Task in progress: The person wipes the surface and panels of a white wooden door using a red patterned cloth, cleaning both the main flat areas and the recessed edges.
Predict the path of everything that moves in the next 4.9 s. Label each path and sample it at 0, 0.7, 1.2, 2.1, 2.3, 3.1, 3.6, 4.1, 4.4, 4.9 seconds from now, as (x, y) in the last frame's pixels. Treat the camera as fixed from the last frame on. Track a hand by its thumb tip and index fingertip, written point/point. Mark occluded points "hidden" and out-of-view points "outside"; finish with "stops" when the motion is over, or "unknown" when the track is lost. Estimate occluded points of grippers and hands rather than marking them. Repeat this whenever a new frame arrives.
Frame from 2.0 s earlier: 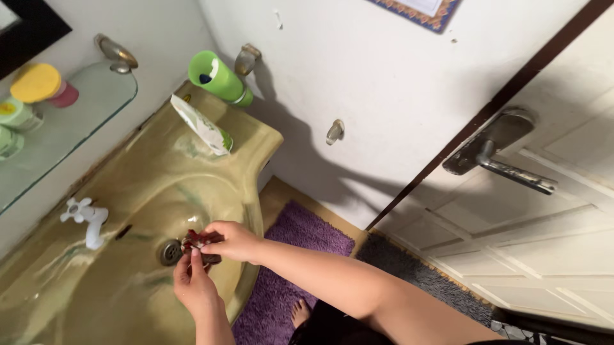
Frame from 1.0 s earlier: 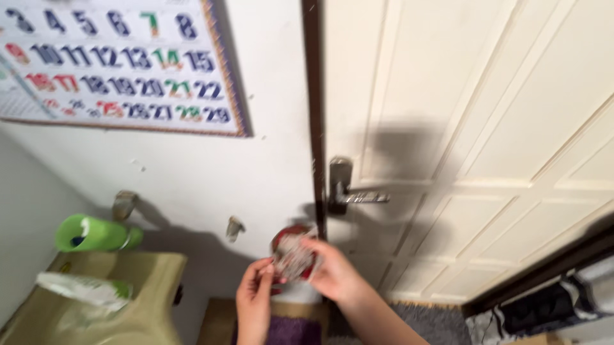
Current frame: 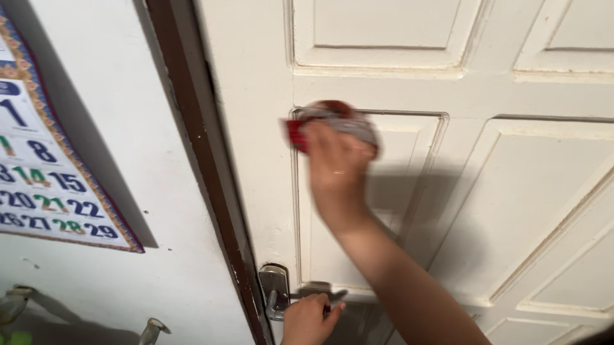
red patterned cloth: (331, 127) (321, 127) (445, 80) (350, 75) (445, 89) (566, 74) (548, 106) (582, 106) outside outside
left hand: (342, 307)/(324, 312) (340, 307)/(323, 308) (364, 256)/(356, 229) (373, 240)/(363, 217) (373, 241)/(364, 219) (444, 238)/(436, 217) (452, 245)/(433, 223) (457, 243)/(436, 225) (450, 243)/(431, 225) (448, 242)/(429, 225)
right hand: (316, 149)/(311, 131) (305, 156)/(300, 138) (408, 107)/(410, 82) (348, 113)/(335, 88) (419, 113)/(419, 91) (519, 114)/(540, 78) (514, 133)/(528, 111) (553, 133)/(566, 114) outside outside

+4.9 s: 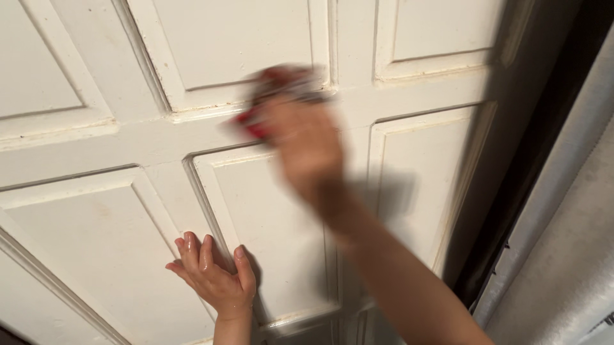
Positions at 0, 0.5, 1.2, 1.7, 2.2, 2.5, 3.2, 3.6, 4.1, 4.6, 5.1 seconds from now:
red patterned cloth: (278, 96) (489, 63) (434, 33) (429, 45) (526, 70) (496, 99) (392, 251) (405, 195) (392, 271) (463, 105) (453, 232)
left hand: (236, 248)/(206, 237) (276, 249)/(246, 235) (313, 234)/(287, 223) (309, 240)/(286, 228) (311, 245)/(290, 231) (315, 242)/(293, 229) (314, 242)/(293, 229) (315, 239)/(294, 226) (314, 241)/(293, 227) (314, 241)/(291, 228) (311, 241)/(287, 228)
right hand: (280, 120)/(272, 101) (459, 93)/(463, 67) (412, 85)/(411, 63) (424, 88)/(413, 72) (499, 94)/(505, 70) (469, 122)/(470, 104) (380, 272)/(379, 251) (382, 218)/(380, 195) (375, 290)/(376, 275) (435, 143)/(436, 109) (426, 245)/(439, 221)

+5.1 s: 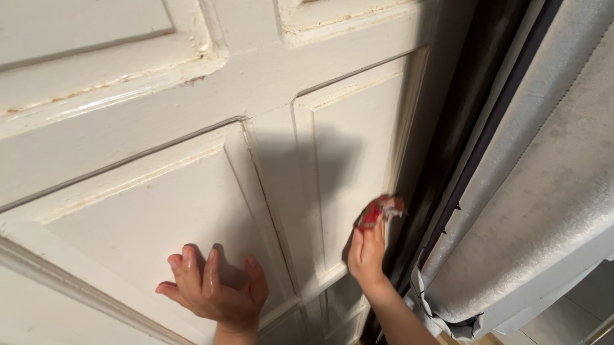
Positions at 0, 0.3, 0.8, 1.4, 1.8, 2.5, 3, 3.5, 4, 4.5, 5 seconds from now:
red patterned cloth: (381, 211) (363, 133) (240, 230) (40, 258) outside outside outside outside outside outside outside
left hand: (244, 258)/(212, 251) (245, 260)/(213, 252) (211, 319)/(183, 306) outside/(183, 334) outside outside outside outside outside outside outside
right hand: (359, 227)/(367, 203) (327, 171)/(334, 151) (218, 259)/(232, 231) (41, 288)/(17, 277) outside outside outside outside outside outside outside

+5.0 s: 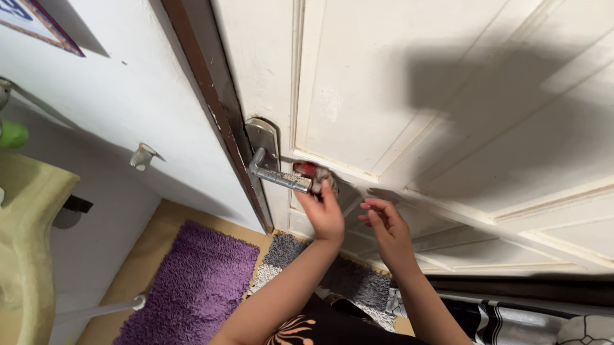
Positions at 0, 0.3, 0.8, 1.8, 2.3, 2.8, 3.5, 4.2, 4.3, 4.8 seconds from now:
red patterned cloth: (316, 177) (312, 161) (331, 170) (405, 233) (432, 209) (460, 226) (460, 227) (416, 191) (417, 190) (469, 218)
left hand: (324, 184)/(308, 173) (331, 172)/(316, 158) (338, 177)/(341, 169) (407, 220)/(412, 215) (427, 199)/(426, 194) (447, 219)/(458, 212) (445, 218)/(454, 212) (396, 191)/(398, 190) (395, 192)/(401, 189) (465, 230)/(465, 208)
right hand: (372, 212)/(366, 201) (376, 220)/(370, 211) (378, 223)/(370, 213) (416, 235)/(427, 215) (442, 215)/(447, 200) (467, 232)/(476, 212) (468, 231)/(473, 211) (412, 204)/(427, 183) (409, 205)/(429, 183) (450, 225)/(481, 204)

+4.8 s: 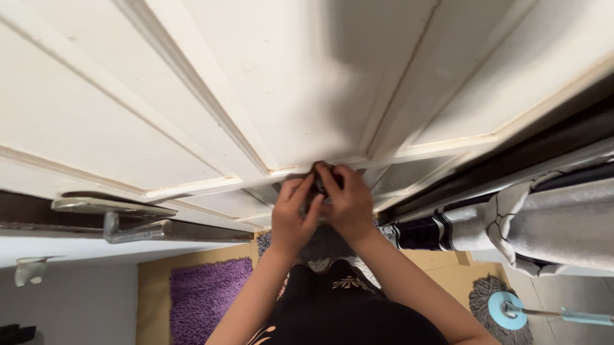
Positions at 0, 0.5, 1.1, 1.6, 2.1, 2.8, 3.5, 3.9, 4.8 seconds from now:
red patterned cloth: (321, 182) (316, 185) (318, 215) (301, 212) (277, 186) (292, 184) (283, 172) (285, 171) (328, 162)
left hand: (321, 196)/(311, 176) (290, 197)/(286, 189) (303, 207)/(296, 205) (292, 198)/(286, 194) (266, 196)/(263, 197) (268, 194)/(264, 195) (260, 189)/(258, 192) stops
right hand: (314, 195)/(322, 165) (311, 197)/(322, 169) (330, 194)/(329, 188) (299, 213)/(299, 189) (279, 195)/(274, 178) (292, 189)/(286, 172) (277, 188)/(270, 173) (279, 186)/(271, 172) (319, 167)/(320, 157)

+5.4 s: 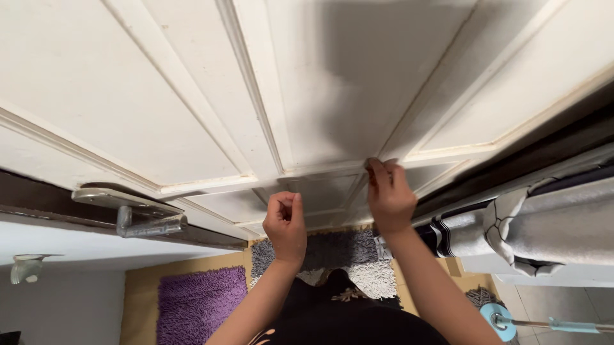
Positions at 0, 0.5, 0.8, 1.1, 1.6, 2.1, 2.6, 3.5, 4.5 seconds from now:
red patterned cloth: (372, 168) (425, 172) (419, 167) (499, 147) (489, 146) (506, 153) (497, 153) (380, 195) (366, 172)
left hand: (297, 195)/(295, 199) (386, 211)/(387, 185) (389, 214)/(389, 173) (390, 214)/(394, 175) (391, 214)/(392, 175) (393, 216)/(393, 176) (388, 215)/(388, 176) (324, 220)/(302, 205) (311, 178)/(290, 171)
right hand: (367, 166)/(370, 155) (426, 169)/(428, 158) (421, 168)/(422, 156) (495, 154)/(497, 142) (488, 151)/(485, 142) (486, 150)/(485, 147) (494, 151)/(498, 144) (386, 188)/(391, 185) (367, 161)/(361, 163)

